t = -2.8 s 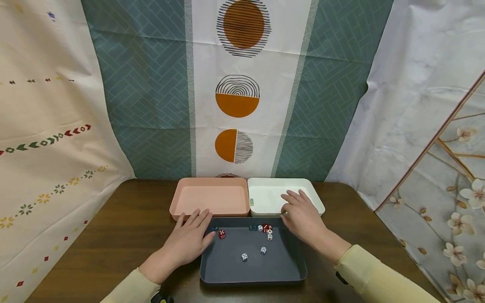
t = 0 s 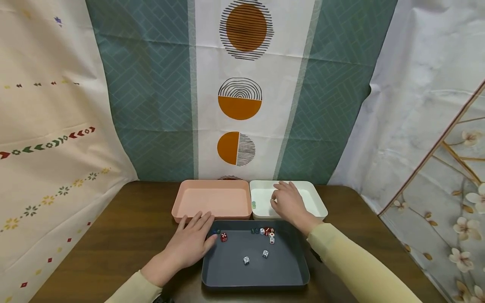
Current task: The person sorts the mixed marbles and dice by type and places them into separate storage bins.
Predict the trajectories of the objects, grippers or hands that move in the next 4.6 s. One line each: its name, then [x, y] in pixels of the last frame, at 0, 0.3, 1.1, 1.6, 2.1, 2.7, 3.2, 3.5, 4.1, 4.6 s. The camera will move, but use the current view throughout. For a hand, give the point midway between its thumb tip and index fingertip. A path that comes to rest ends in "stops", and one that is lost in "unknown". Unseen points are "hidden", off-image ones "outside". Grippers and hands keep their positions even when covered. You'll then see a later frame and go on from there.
pale green glass marble: [274, 200] [271, 200] [267, 202] [263, 202] [261, 204] [254, 205] stops
right hand: [272, 202] [270, 201] [267, 204] [262, 204] [260, 206] [261, 202] [266, 201] [266, 202] [255, 206] [240, 211]

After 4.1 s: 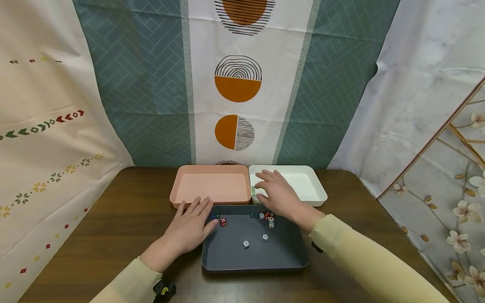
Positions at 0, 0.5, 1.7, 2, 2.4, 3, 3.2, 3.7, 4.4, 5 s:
green glass marble: [217, 216] [217, 216] [217, 216] [217, 216] [217, 216] [218, 215] [219, 215] [223, 216] [239, 207] [256, 199]
right hand: [255, 193] [239, 198] [218, 214] [218, 215] [217, 216] [217, 218] [218, 219] [222, 219] [238, 209] [255, 201]

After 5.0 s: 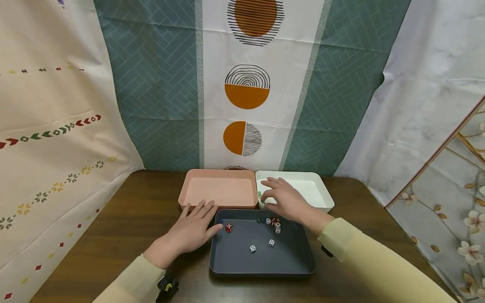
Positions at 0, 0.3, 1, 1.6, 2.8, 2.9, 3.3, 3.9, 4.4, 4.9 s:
green glass marble: [263, 204] [269, 199] [273, 192] [273, 190] [267, 192] [266, 196] stops
right hand: [263, 205] [269, 201] [273, 194] [272, 192] [267, 194] [266, 194] [268, 193] [266, 193] [259, 195] [248, 200]

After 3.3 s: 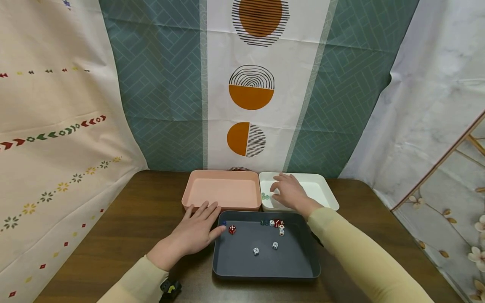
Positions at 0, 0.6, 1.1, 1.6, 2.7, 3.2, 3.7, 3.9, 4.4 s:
right hand: [272, 195] [269, 194] [263, 197] [251, 202] [230, 211] [226, 215] [225, 220] stops

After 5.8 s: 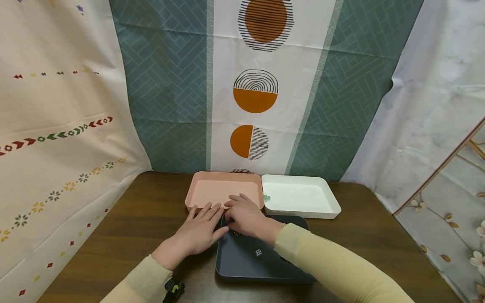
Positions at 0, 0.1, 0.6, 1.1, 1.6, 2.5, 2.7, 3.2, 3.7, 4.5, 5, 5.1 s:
blue glass marble: [227, 223] [227, 223] [235, 219] [248, 211] [256, 206] [271, 198] [274, 197] [278, 195] [280, 194] [279, 196] [270, 193] [270, 193]
right hand: [225, 225] [225, 225] [233, 220] [245, 213] [254, 208] [268, 201] [271, 199] [276, 197] [277, 195] [277, 193] [281, 195] [281, 196]

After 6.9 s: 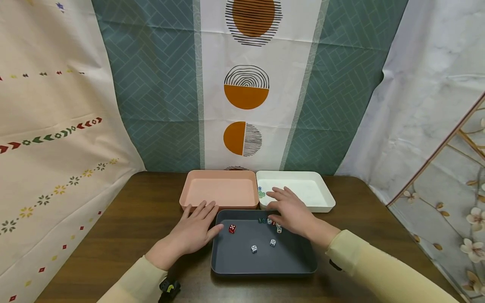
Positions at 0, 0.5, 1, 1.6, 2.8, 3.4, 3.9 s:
teal glass marble: [264, 221] [264, 221] [264, 221] [266, 222] [271, 206] [272, 196] [270, 190]
right hand: [266, 216] [265, 220] [263, 223] [265, 223] [271, 208] [272, 199] [269, 193]

